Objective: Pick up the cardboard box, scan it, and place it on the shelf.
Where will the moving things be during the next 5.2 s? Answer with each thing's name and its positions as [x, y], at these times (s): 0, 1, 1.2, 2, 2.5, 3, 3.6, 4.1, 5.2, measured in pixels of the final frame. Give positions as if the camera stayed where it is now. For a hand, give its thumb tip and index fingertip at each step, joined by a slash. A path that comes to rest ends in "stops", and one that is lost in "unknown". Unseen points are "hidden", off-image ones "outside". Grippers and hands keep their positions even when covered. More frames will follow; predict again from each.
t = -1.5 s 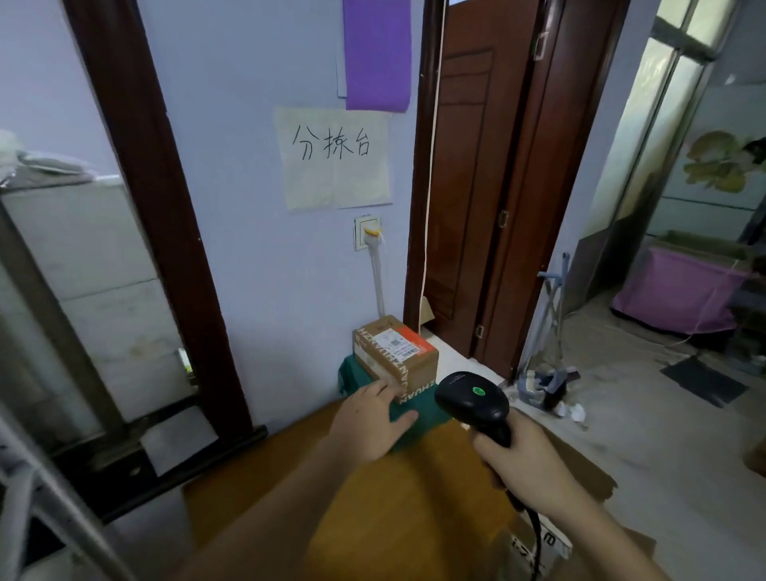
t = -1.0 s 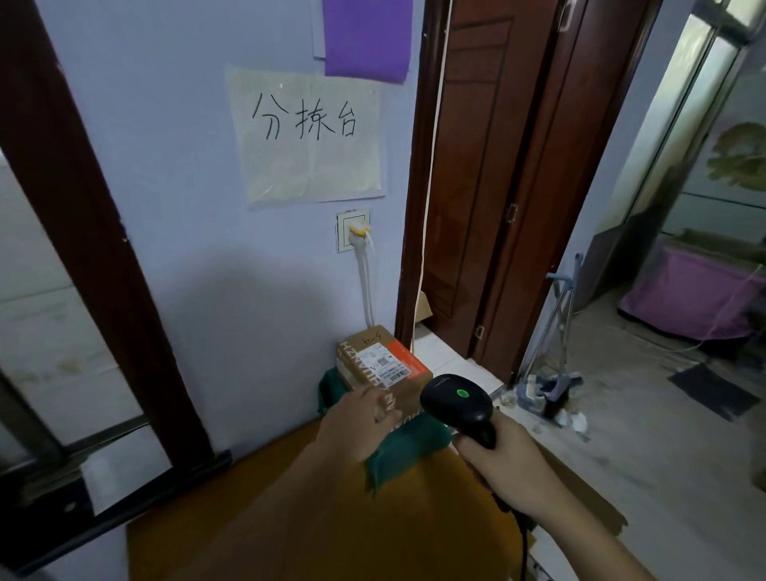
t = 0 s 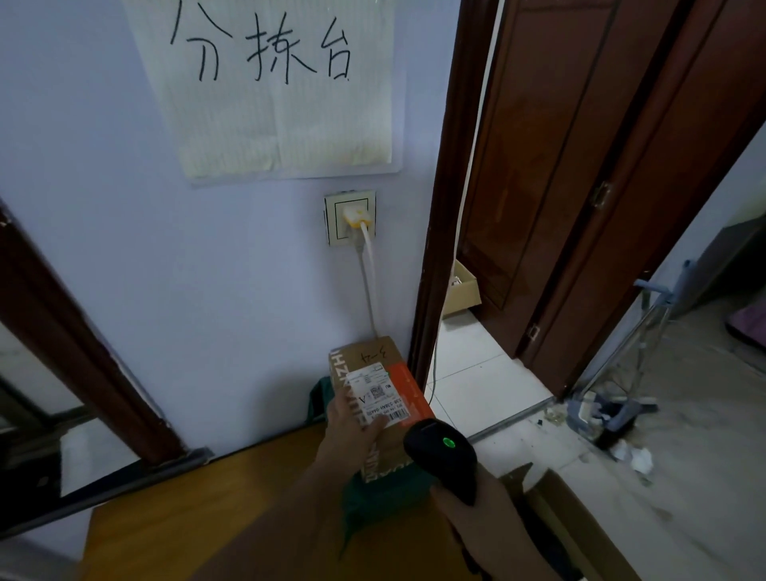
cardboard box with orange patch and HUANZHI print: [381, 401] [392, 415] [395, 418] [321, 419] outside outside hidden hidden hidden
black handheld barcode scanner: [446, 459] [461, 501] [467, 511] [473, 574] outside hidden hidden hidden hidden
left hand: [387, 418]/[352, 383] [393, 469]/[359, 439] [399, 472]/[366, 440] [304, 495]/[287, 467] outside unknown
right hand: [432, 493]/[442, 488] [449, 545]/[453, 536] [455, 556]/[461, 554] outside outside unknown

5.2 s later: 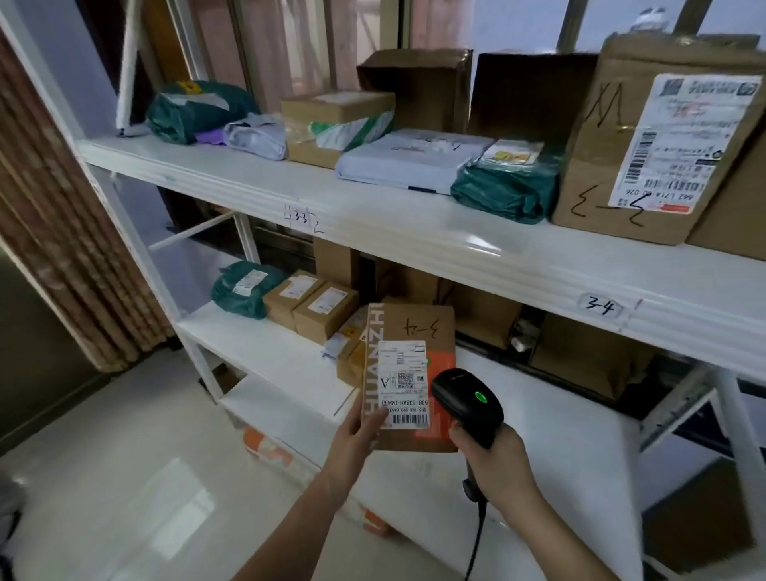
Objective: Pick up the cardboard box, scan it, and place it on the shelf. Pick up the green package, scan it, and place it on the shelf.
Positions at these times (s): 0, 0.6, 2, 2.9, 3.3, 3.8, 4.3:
cardboard box with orange patch and HUANZHI print: [409, 376] [429, 364] [409, 375] [413, 353] [412, 350] [412, 350] hidden
black handheld barcode scanner: [473, 409] [467, 378] [423, 382] [422, 358] [439, 363] [575, 415] outside
left hand: [385, 411]/[386, 397] [402, 381]/[407, 375] [389, 377]/[386, 399] [408, 384]/[410, 386] [405, 352]/[405, 372] [560, 419]/[576, 386] outside
right hand: [453, 430]/[463, 447] [453, 396]/[457, 407] [409, 389]/[410, 399] [416, 371]/[416, 371] [433, 383]/[432, 389] [556, 441]/[552, 450] outside

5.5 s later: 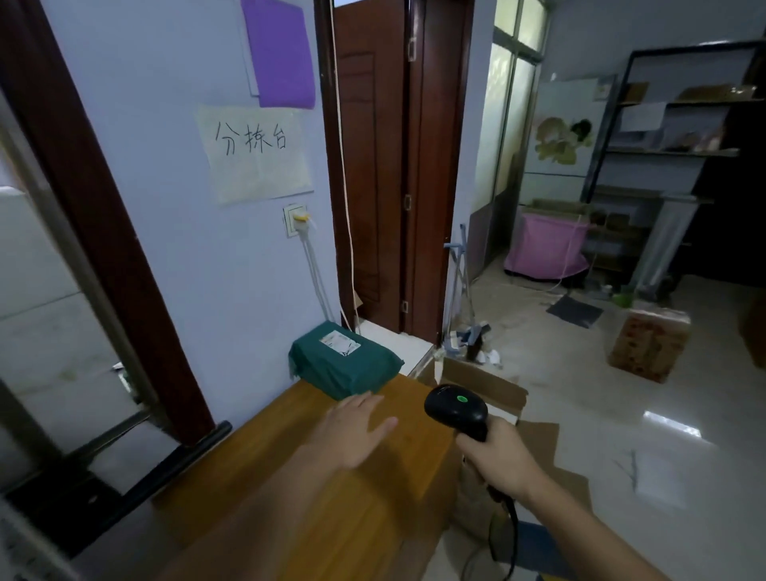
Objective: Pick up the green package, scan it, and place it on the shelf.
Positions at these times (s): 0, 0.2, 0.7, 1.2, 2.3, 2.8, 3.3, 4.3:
black handheld barcode scanner: [461, 412] [448, 375] [414, 323] [400, 323] [379, 326] [375, 327] [376, 330] [382, 342]
left hand: [397, 413]/[382, 388] [394, 386]/[380, 368] [377, 343]/[362, 335] [362, 350]/[334, 345] [385, 373]/[344, 372] [386, 373]/[346, 371] [388, 375]/[349, 373] [377, 373]/[334, 379]
right hand: [459, 439]/[467, 447] [446, 396]/[453, 402] [415, 338]/[421, 343] [406, 339]/[410, 333] [381, 342]/[389, 335] [378, 340]/[386, 335] [378, 342]/[384, 345] [383, 354]/[383, 355]

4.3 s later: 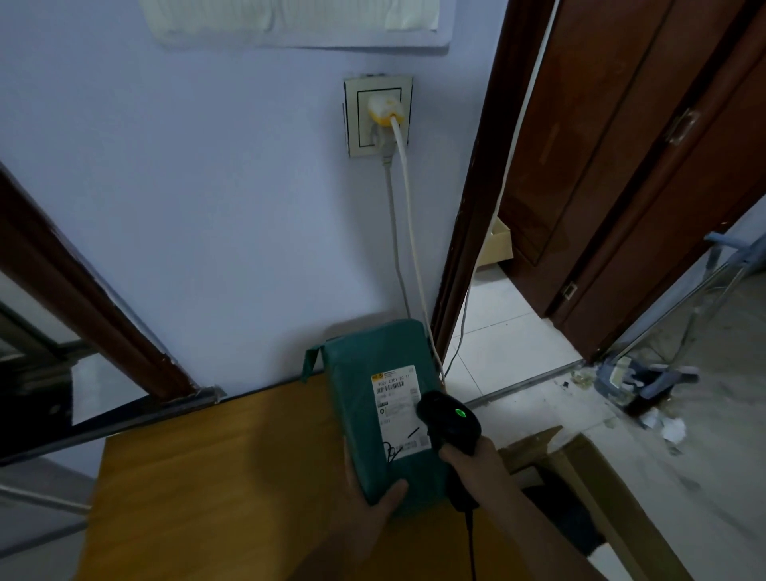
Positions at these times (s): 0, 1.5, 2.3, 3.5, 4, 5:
green plastic package with white label: [389, 413] outside hidden outside outside outside
black handheld barcode scanner: [452, 426] outside hidden hidden outside outside
right hand: [440, 457]/[441, 453] outside unknown

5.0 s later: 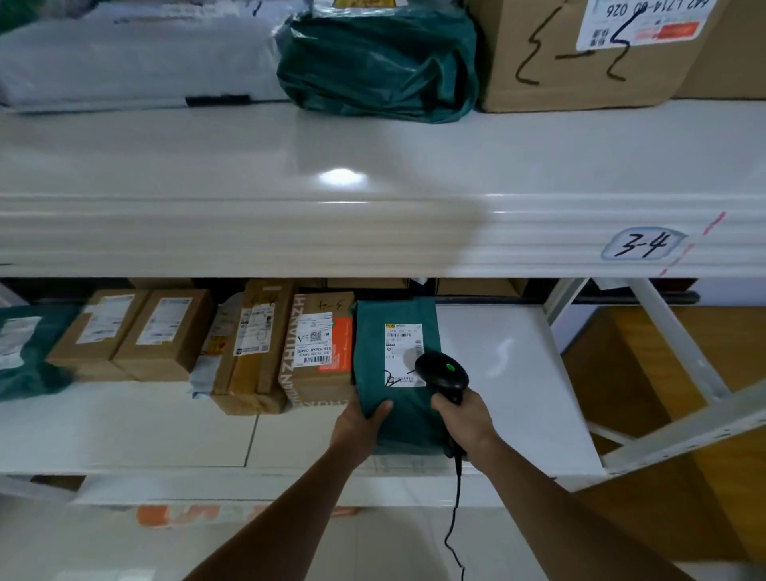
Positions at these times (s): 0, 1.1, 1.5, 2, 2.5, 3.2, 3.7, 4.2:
green plastic package with white label: [399, 374] [403, 344] [396, 349] stops
black handheld barcode scanner: [444, 377] [480, 378] [612, 418] outside outside outside [740, 423] [740, 425]
left hand: [390, 402]/[368, 386] [404, 390]/[412, 359] [524, 405]/[512, 354] outside outside outside/[753, 426] outside/[712, 404] outside/[721, 411]
right hand: [436, 400]/[437, 404] [473, 405]/[474, 400] [603, 455]/[604, 458] outside outside outside [736, 426]/[727, 422] [738, 429]/[748, 441]

